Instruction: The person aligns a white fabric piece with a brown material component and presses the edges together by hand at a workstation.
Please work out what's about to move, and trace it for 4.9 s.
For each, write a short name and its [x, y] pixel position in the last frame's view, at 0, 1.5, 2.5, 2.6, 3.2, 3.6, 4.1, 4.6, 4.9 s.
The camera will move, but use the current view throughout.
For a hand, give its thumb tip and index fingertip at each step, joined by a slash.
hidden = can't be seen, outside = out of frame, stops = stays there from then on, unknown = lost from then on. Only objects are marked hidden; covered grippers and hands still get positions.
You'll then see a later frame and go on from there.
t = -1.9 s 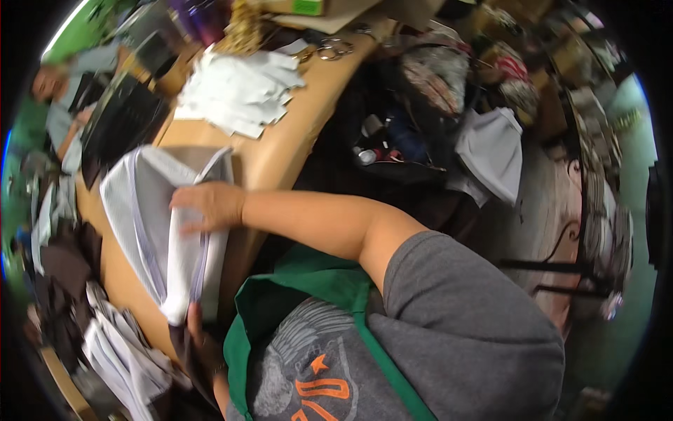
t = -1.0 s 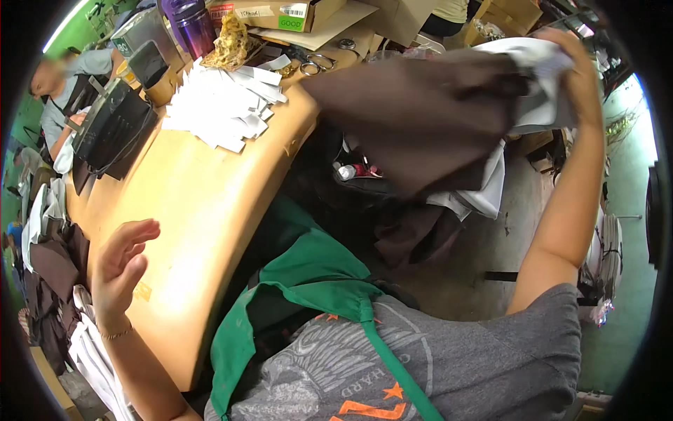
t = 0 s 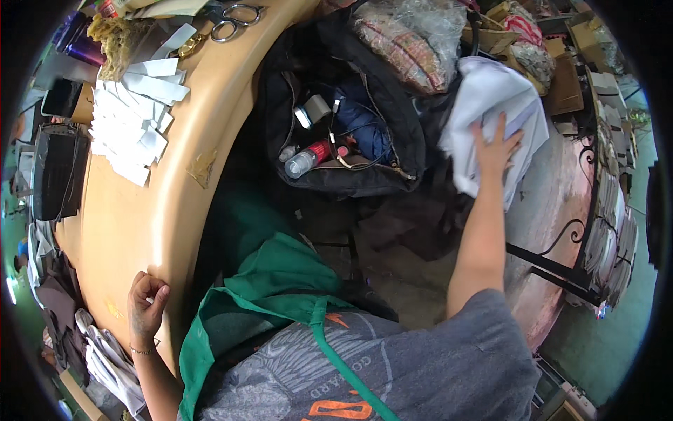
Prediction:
white and brown sewn fabric piece with purple stripe: [486, 147] [452, 152] stops
white and brown sewn fabric piece with purple stripe: [109, 372] [132, 399] [122, 307] [118, 296] [113, 299] [106, 323] [119, 325] [120, 324] [126, 320]
left hand: [168, 286]/[162, 293] [107, 347]/[101, 355] [107, 354]/[105, 339] [112, 334]/[109, 317] [188, 332]/[178, 316] [137, 338]/[138, 331] [164, 332]/[170, 342] [182, 375]/[190, 376] [192, 331]/[201, 332]
right hand: [470, 124]/[502, 113] [229, 196]/[208, 184] [159, 148]/[152, 129] [147, 231]/[146, 215] [143, 285]/[149, 264] [150, 307]/[151, 301] [161, 318]/[152, 310] [177, 329]/[154, 328] [182, 316]/[170, 318]

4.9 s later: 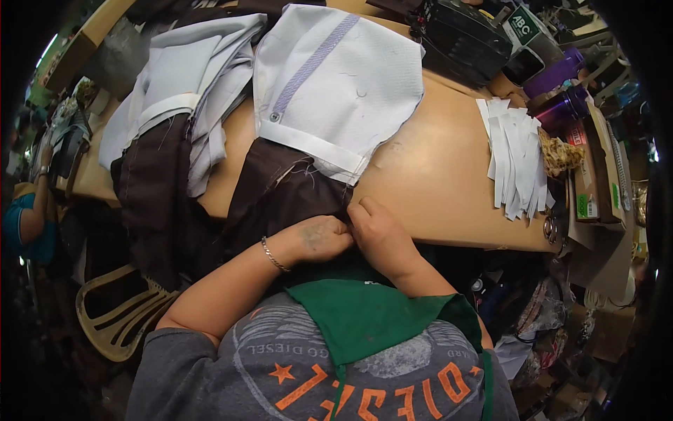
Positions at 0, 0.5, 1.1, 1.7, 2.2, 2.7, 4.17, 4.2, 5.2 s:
white and brown sewn fabric piece with purple stripe: [319, 132] [315, 131] [312, 135] [331, 152] [363, 158] [362, 147] [374, 148] [374, 149] [374, 159]
left hand: [345, 244]/[336, 249] [331, 204]/[324, 208] [308, 145]/[311, 122] [241, 129]/[249, 109] [340, 142]/[367, 146] [325, 176]/[333, 147] [320, 182]/[344, 190] [319, 182]/[344, 192] [363, 216]/[365, 199]
right hand: [358, 227]/[351, 211] [355, 231]/[353, 217] [298, 275]/[303, 264] [472, 141]/[472, 133] [443, 162]/[460, 134] [349, 128]/[370, 132] [401, 194]/[399, 183] [400, 194]/[399, 184] [376, 214]/[387, 212]

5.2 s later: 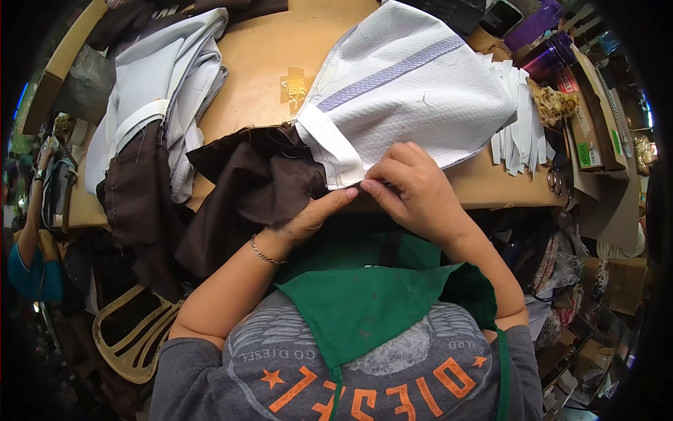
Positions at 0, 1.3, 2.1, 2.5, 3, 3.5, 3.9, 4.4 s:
left hand: [355, 190]/[356, 172] [342, 190]/[348, 165] [362, 182]/[371, 176] [366, 191]/[375, 177] [357, 193]/[362, 172] [366, 200]/[364, 172] [367, 194]/[369, 173] [345, 171]/[358, 174]
right hand: [369, 187]/[380, 183] [365, 190]/[375, 180] [382, 182]/[384, 181] [383, 186]/[384, 183] [381, 184]/[386, 184] [379, 182]/[383, 180] [381, 185]/[388, 184] [376, 188]/[381, 187]

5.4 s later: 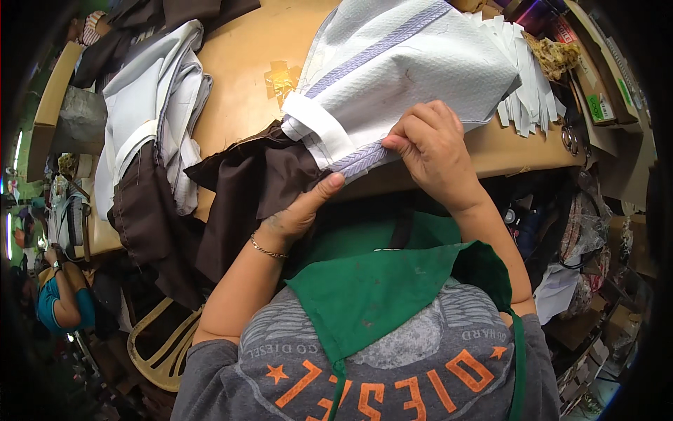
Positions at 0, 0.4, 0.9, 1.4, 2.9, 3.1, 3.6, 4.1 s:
white and brown sewn fabric piece with purple stripe: [355, 114] [354, 112] [340, 110] [332, 124] [335, 122] [339, 111] [358, 102] [359, 101]
left hand: [342, 174]/[342, 142] [369, 171]/[369, 146] [307, 142]/[304, 128] [267, 158]/[287, 148] [284, 161]/[299, 154] [309, 169]/[297, 145] [366, 130]/[369, 139] [369, 120]/[375, 131]
right hand: [387, 141]/[401, 139] [384, 149]/[397, 145] [386, 145]/[391, 96] [384, 139]/[386, 111] [356, 170]/[353, 159] [395, 141]/[389, 131] stops

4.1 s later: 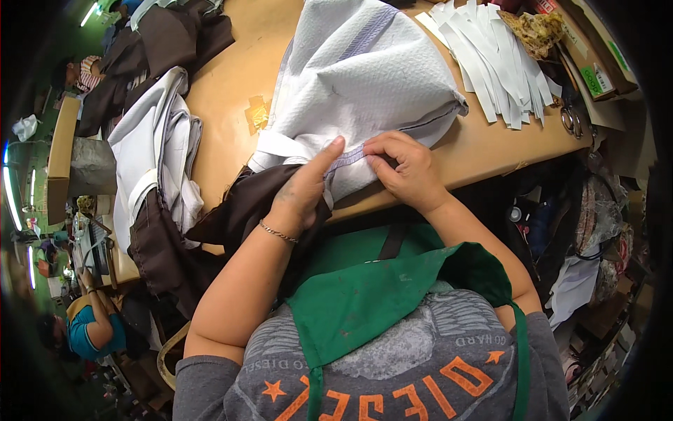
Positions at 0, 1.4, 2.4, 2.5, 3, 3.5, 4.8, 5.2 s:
white and brown sewn fabric piece with purple stripe: [331, 126] [308, 161] [248, 166] [256, 166] [300, 144] [326, 132] [275, 135] [277, 132]
left hand: [342, 144]/[354, 152] [284, 219]/[294, 209] [206, 167]/[236, 155] [229, 184]/[253, 164] [282, 77]/[305, 83] [358, 142]/[351, 111] [364, 234]/[347, 216] [326, 203]/[312, 203]
right hand: [372, 157]/[370, 152] [378, 152]/[374, 146] [254, 170]/[252, 170] [279, 200]/[279, 201] [348, 129]/[333, 125] [361, 172]/[368, 145] [337, 183]/[339, 163] [335, 191]/[336, 170]

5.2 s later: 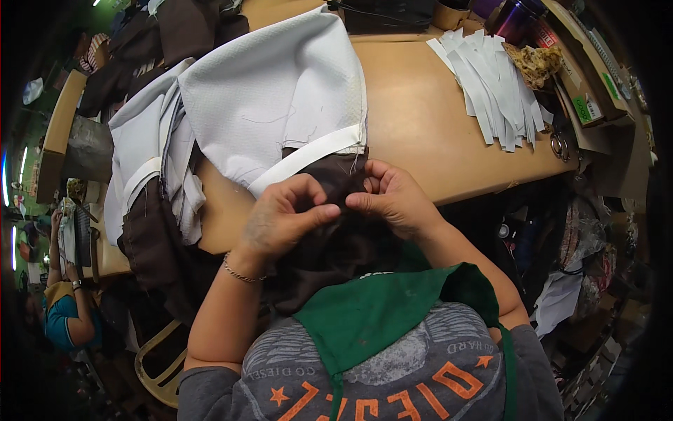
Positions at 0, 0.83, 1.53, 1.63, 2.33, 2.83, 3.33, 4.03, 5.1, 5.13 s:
white and brown sewn fabric piece with purple stripe: [294, 135] [296, 144] [253, 147] [245, 148] [310, 106] [321, 105] [307, 123] [283, 135] [282, 119] [282, 119]
left hand: [337, 207]/[322, 206] [342, 186]/[349, 198] [244, 175]/[249, 161] [205, 188]/[211, 170] [244, 135]/[254, 123] [295, 117]/[303, 117] [254, 143]/[263, 134] [268, 163]/[271, 151] [237, 163]/[246, 146] [235, 164]/[245, 147]
right hand: [345, 196]/[345, 177] [377, 215]/[374, 204] [325, 223]/[324, 200] [393, 67]/[397, 43] [540, 55]/[545, 56] [342, 182]/[324, 161] [285, 171]/[278, 150] [362, 152]/[341, 141] [422, 80]/[427, 67] [419, 78]/[423, 66]

